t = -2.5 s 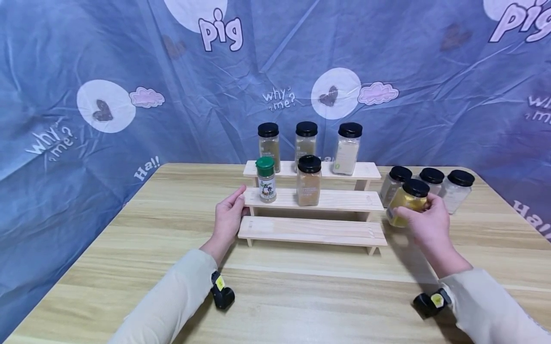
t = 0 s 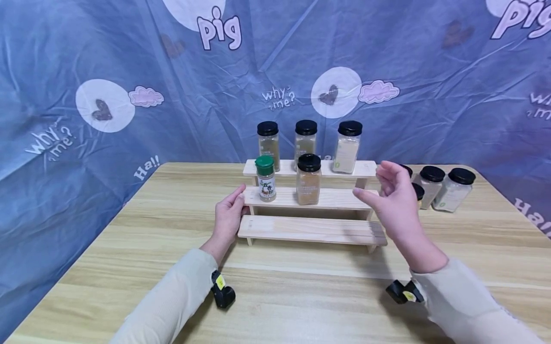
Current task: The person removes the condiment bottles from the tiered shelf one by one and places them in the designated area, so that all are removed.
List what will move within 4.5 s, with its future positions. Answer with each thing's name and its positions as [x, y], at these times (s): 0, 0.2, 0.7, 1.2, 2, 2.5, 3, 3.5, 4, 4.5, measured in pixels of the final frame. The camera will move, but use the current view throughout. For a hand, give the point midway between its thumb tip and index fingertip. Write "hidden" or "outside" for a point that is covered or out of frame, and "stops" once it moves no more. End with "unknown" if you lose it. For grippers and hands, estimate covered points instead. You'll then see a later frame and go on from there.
brown spice jar with black lid: [308, 180] [308, 180] [308, 180] [308, 180] [309, 179] [311, 179] [319, 178] [339, 177] [371, 174] [408, 175]
right hand: [377, 175] [362, 177] [334, 179] [319, 180] [313, 182] [316, 184] [325, 184] [346, 181] [379, 176] [414, 175]

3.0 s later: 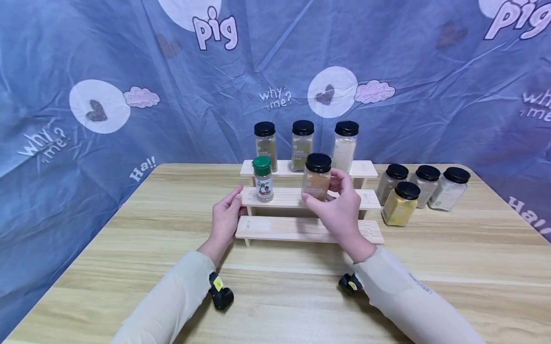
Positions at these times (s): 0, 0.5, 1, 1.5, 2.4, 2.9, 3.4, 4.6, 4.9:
brown spice jar with black lid: [316, 179] [336, 178] [367, 175] [404, 176] [460, 182] [446, 195] [435, 204] stops
right hand: [323, 184] [343, 181] [376, 176] [411, 174] [466, 182] [447, 201] [438, 209] [445, 190] [445, 176]

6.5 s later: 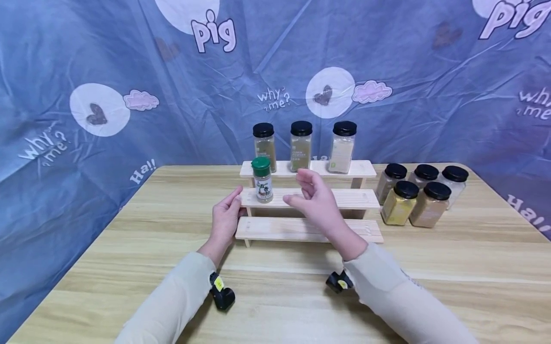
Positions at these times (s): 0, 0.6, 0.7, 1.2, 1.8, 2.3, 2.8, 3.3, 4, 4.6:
small shaker bottle with green cap: [263, 180] [263, 180] [263, 180] [263, 179] [272, 176] [294, 167] [326, 158] [373, 163] [447, 175] [483, 191]
right hand: [297, 184] [270, 184] [268, 183] [265, 183] [272, 181] [296, 173] [327, 165] [377, 168] [449, 180] [489, 194]

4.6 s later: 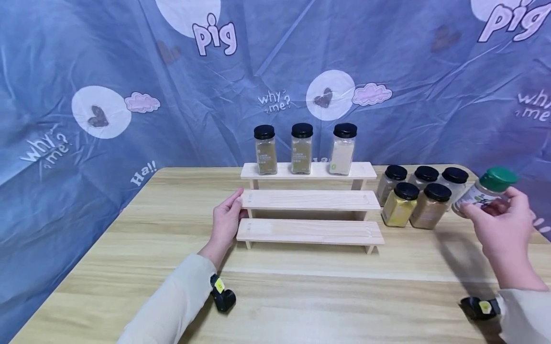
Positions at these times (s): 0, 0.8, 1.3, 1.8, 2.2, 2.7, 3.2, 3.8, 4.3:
small shaker bottle with green cap: [483, 192] [464, 207] [459, 208] stops
right hand: [489, 195] [467, 214] [467, 216] [477, 190] [472, 169] [413, 152] [366, 151] [346, 152] [344, 149]

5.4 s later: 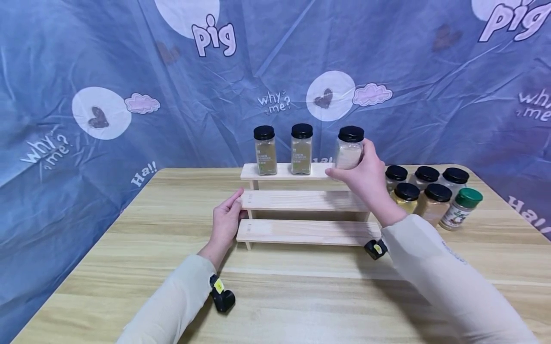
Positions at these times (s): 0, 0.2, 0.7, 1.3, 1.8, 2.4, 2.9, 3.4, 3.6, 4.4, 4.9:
white powder jar with black lid: [348, 153] [355, 156] [379, 173] [408, 198] [416, 209] [412, 219] [408, 223] stops
right hand: [348, 156] [355, 158] [382, 174] [412, 198] [416, 212] [416, 223] [412, 227] [410, 229] [410, 229] [428, 206] [414, 178]

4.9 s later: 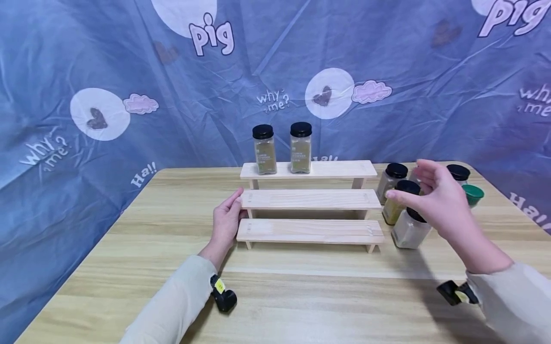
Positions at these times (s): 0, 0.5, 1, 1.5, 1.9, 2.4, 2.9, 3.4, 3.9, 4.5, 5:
olive-green spice jar with black lid: [300, 148] [300, 148] [300, 148] [300, 148] [301, 148] [302, 148] [305, 138] [318, 134] [347, 148] [394, 167] [444, 179]
right hand: [413, 175] [366, 150] [331, 145] [307, 144] [304, 145] [305, 147] [307, 138] [320, 135] [351, 148] [397, 167] [447, 182]

